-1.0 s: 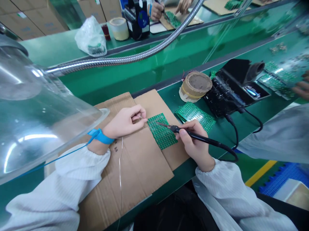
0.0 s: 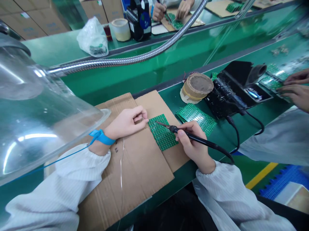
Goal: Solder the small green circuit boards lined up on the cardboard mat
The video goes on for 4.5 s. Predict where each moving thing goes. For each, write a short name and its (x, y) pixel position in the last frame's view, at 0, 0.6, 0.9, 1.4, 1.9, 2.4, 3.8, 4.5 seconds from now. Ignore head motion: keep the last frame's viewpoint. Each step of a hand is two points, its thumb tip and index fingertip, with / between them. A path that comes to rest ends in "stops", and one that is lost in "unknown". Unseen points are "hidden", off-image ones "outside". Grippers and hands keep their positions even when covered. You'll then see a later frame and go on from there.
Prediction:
black soldering iron: (188, 134) (185, 132) (185, 131) (185, 133) (185, 134) (188, 136) (191, 141) (192, 142)
left hand: (145, 120)/(143, 121) (145, 117)/(143, 118) (144, 118)/(142, 118) (143, 119)/(143, 120) (143, 117)/(144, 117) (144, 123)/(142, 122) (147, 125)/(144, 125) (149, 127)/(146, 127)
right hand: (177, 130)/(178, 130) (174, 128)/(175, 128) (174, 127)/(175, 126) (173, 128)/(174, 128) (173, 129)/(173, 130) (177, 130)/(177, 132) (179, 134)/(178, 135) (180, 135)/(179, 137)

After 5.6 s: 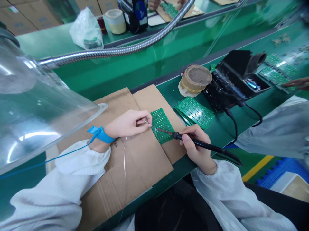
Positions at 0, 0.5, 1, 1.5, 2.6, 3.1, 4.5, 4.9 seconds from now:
black soldering iron: (193, 141) (197, 146) (195, 145) (196, 146) (199, 153) (202, 157) (194, 142) (193, 141)
solder wire: (125, 150) (124, 150) (125, 152) (126, 154) (127, 157) (128, 159) (128, 152) (129, 153)
left hand: (149, 125)/(147, 126) (152, 125)/(150, 128) (150, 127)/(148, 128) (151, 129)/(148, 130) (154, 134)/(152, 136) (156, 137)/(152, 139) (152, 124)/(150, 125) (153, 124)/(151, 124)
right hand: (181, 135)/(180, 135) (188, 138)/(187, 139) (183, 139)/(182, 139) (184, 138)/(184, 140) (187, 145)/(186, 146) (192, 150)/(190, 150) (182, 136)/(178, 131) (182, 134)/(179, 128)

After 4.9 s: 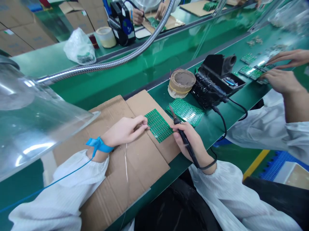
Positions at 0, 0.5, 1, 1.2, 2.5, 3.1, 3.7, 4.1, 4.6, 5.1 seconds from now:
black soldering iron: (184, 139) (172, 141) (192, 148) (196, 146) (194, 146) (192, 145) (189, 141) (187, 140) (185, 136) (185, 135)
solder wire: (126, 156) (133, 163) (123, 156) (126, 158) (126, 158) (126, 157) (125, 156) stops
left hand: (147, 126)/(145, 127) (156, 136)/(152, 137) (144, 127)/(141, 129) (146, 130)/(142, 132) (146, 130)/(142, 133) (146, 129)/(142, 132) (145, 128)/(141, 129) (145, 127)/(142, 129) (143, 124)/(139, 127) (145, 125)/(142, 126)
right hand: (174, 133)/(171, 128) (160, 135)/(161, 136) (179, 143)/(178, 134) (187, 145)/(189, 139) (184, 143)/(184, 140) (180, 142)/(181, 140) (177, 138)/(177, 137) (176, 138)/(176, 136) (174, 133)/(174, 131) (174, 131)/(174, 131)

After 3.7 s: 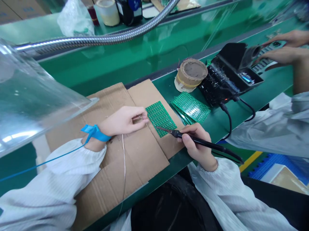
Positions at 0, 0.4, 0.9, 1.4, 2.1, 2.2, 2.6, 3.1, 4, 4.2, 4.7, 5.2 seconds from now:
black soldering iron: (193, 139) (192, 138) (190, 133) (190, 132) (186, 129) (186, 129) (185, 128) (186, 122) (183, 124) (182, 123) (181, 121) (180, 119)
solder wire: (124, 149) (124, 148) (123, 146) (124, 147) (124, 145) (124, 145) (124, 145) (120, 139) (122, 142) (122, 142) stops
left hand: (147, 121)/(143, 122) (147, 120)/(143, 122) (146, 117)/(141, 119) (147, 118)/(143, 119) (145, 114)/(142, 116) (145, 115)/(142, 116) (146, 114)/(142, 116) (136, 98)/(137, 100) (140, 111)/(137, 112) (140, 110)/(138, 112) (138, 108)/(137, 109) (138, 108)/(137, 109)
right hand: (181, 135)/(181, 133) (180, 135)/(180, 132) (178, 129)/(178, 127) (179, 127)/(178, 126) (175, 124)/(175, 124) (174, 125)/(174, 124) (173, 123)/(173, 123) (177, 116)/(177, 116) (172, 118)/(173, 120) (171, 118)/(171, 119) (169, 115)/(169, 116) (167, 114)/(168, 114)

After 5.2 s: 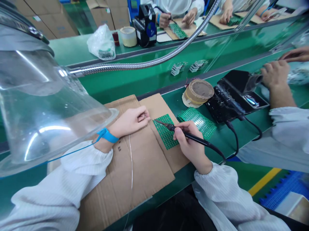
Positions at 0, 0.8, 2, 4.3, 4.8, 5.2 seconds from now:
black soldering iron: (186, 134) (185, 134) (209, 132) hidden hidden hidden
green perforated circuit panel: (167, 132) (167, 132) (193, 119) hidden hidden (199, 120)
small green display board: (178, 69) (178, 69) (178, 69) hidden (4, 118) (58, 228)
small green display board: (198, 65) (198, 65) (198, 65) (138, 81) (154, 102) (120, 163)
right hand: (175, 128)/(175, 128) (174, 127)/(174, 128) (197, 132)/(198, 118) (140, 87)/(138, 82) (146, 107)/(156, 101) (109, 158)/(117, 154)

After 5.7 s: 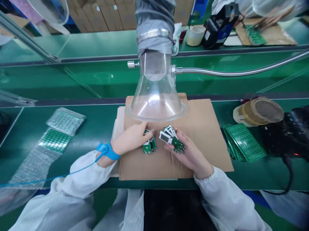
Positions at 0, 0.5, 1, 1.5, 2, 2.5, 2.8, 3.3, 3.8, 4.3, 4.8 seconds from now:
solder wire: hidden hidden hidden (138, 139) (141, 141) (144, 143) (136, 138) (132, 141) (128, 143) (124, 145) (122, 147)
small green display board: (148, 143) (148, 141) (146, 142) (147, 141) (151, 137) (142, 139) (129, 135) (132, 138) (128, 138) (126, 141) (125, 142)
small green display board: hidden hidden hidden hidden hidden hidden (136, 137) (138, 143) stops
small green display board: (171, 141) (177, 137) (177, 135) (176, 131) (177, 131) (175, 132) (187, 129) (186, 129) (184, 132) (190, 131) (190, 132)
left hand: (153, 130)/(149, 130) (151, 127)/(145, 130) (149, 127)/(141, 132) (146, 129)/(139, 136) (155, 137)/(147, 124) (147, 137)/(142, 129) (139, 133)/(133, 128) (138, 136)/(132, 133) (136, 136)/(129, 131) (127, 136)/(124, 130) (127, 140)/(125, 131)
right hand: (174, 132)/(171, 131) (167, 140)/(175, 129) (173, 137)/(177, 130) (173, 132)/(176, 126) (172, 132)/(174, 129) (171, 134)/(174, 129) (178, 131)/(183, 127) (181, 130)/(187, 127) (175, 133)/(180, 132) (189, 129)/(192, 129) (166, 154)/(167, 152)

